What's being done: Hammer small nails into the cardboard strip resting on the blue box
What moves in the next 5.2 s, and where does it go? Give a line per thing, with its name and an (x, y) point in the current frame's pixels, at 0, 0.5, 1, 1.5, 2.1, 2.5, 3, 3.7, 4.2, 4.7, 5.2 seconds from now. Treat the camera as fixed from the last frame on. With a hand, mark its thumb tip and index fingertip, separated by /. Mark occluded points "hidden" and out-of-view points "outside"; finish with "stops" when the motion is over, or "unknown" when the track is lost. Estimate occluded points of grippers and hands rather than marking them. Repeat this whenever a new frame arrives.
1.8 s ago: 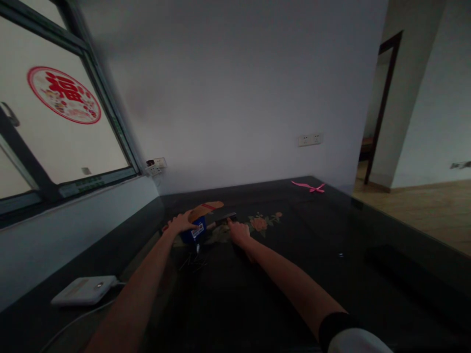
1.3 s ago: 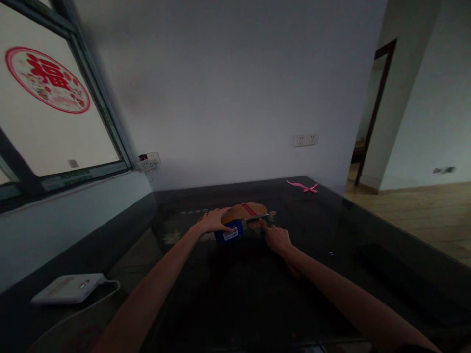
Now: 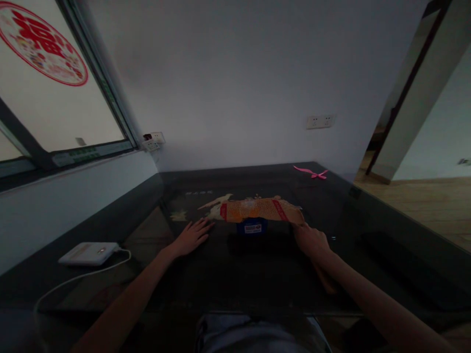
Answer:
wooden-handled hammer: (313, 257) (313, 257) (313, 257) (313, 257) (313, 257) (313, 257) (313, 257) (313, 257) (313, 257) (313, 257) (324, 257)
small metal nail: hidden hidden hidden hidden hidden hidden hidden (214, 238) (210, 231) (217, 224) (240, 201)
right hand: (297, 230)/(292, 227) (296, 230)/(292, 227) (294, 231)/(292, 228) (283, 230)/(284, 228) (279, 239)/(274, 225) (283, 243)/(279, 228) (284, 242)/(281, 230) (294, 245)/(289, 233) (295, 244)/(291, 232) (301, 240)/(301, 230) (308, 239)/(306, 233)

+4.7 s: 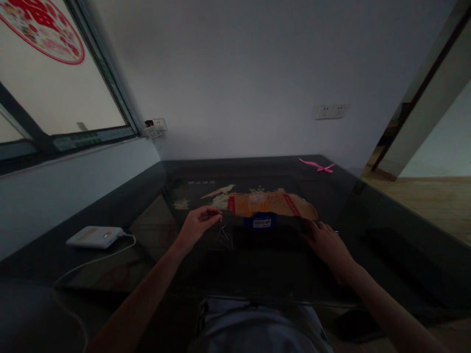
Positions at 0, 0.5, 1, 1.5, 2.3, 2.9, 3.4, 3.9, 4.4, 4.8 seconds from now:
wooden-handled hammer: (324, 251) (330, 250) (340, 237) (330, 207) (308, 204) (307, 210) (309, 208) (305, 208) (288, 201) (289, 196)
small metal nail: (221, 214) (244, 192) (243, 193) (240, 193) (244, 194) (247, 198) stops
left hand: (220, 216)/(220, 214) (244, 191)/(243, 191) (242, 192)/(242, 192) (239, 192)/(239, 192) (242, 195)/(242, 194) (246, 197)/(247, 198) stops
right hand: (304, 233)/(304, 223) (311, 232)/(310, 226) (320, 225)/(316, 221) (314, 206)/(316, 202) (299, 202)/(298, 201) (298, 208)/(296, 204) (299, 209)/(298, 205) (294, 207)/(296, 206) (284, 207)/(292, 210) (289, 201)/(294, 208)

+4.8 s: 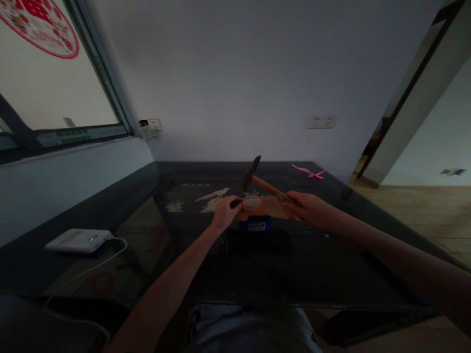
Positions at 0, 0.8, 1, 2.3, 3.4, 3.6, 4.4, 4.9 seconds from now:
wooden-handled hammer: (288, 200) (286, 207) (288, 203) (302, 217) (292, 208) (291, 202) (291, 207) (292, 209)
right hand: (284, 205)/(290, 212) (281, 208)/(280, 211) (282, 208)/(283, 213) (300, 214)/(291, 209) (284, 215)/(285, 215) (282, 209)/(284, 212) (283, 210)/(282, 213) (283, 214)/(280, 214)

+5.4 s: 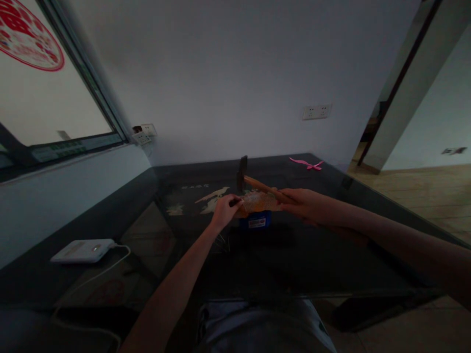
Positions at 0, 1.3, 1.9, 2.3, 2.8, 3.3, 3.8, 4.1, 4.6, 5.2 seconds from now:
wooden-handled hammer: (288, 200) (301, 218) (302, 217) (302, 218) (303, 219) (302, 218) (300, 220) (298, 221) (297, 221) (292, 204)
small metal nail: hidden hidden hidden (208, 232) (223, 208) (247, 191) (245, 196) stops
left hand: (242, 202)/(241, 202) (242, 201)/(243, 202) (215, 229)/(211, 230) (203, 233)/(204, 230) (218, 213)/(223, 207) (247, 193)/(245, 192) (244, 198)/(244, 197) stops
right hand: (279, 207)/(277, 206) (290, 218)/(287, 213) (291, 219)/(291, 215) (290, 220)/(290, 215) (291, 219)/(291, 215) (290, 219)/(289, 214) (288, 221)/(286, 214) (287, 222)/(284, 215) (285, 223)/(283, 215) (284, 216)/(278, 205)

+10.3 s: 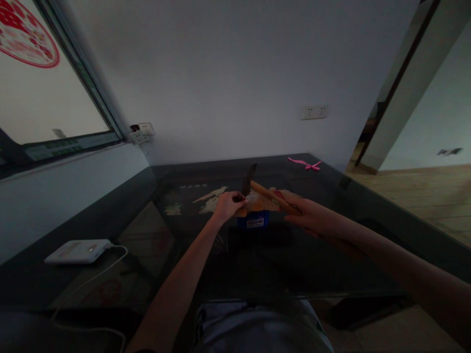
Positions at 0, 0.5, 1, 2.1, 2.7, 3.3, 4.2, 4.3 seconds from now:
wooden-handled hammer: (291, 209) (295, 205) (298, 217) (302, 220) (304, 222) (301, 224) stops
small metal nail: hidden hidden hidden hidden (217, 226) (250, 191) (250, 197) (250, 197)
left hand: (246, 201)/(245, 201) (247, 201)/(245, 201) (239, 200)/(241, 199) (219, 226)/(218, 224) (212, 229)/(218, 229) (250, 191)/(249, 190) (249, 199)/(249, 197) (250, 199)/(250, 198)
right hand: (286, 220)/(275, 211) (286, 217)/(277, 202) (288, 221)/(283, 213) (292, 222)/(287, 214) (293, 224)/(288, 214) (292, 224)/(287, 216) stops

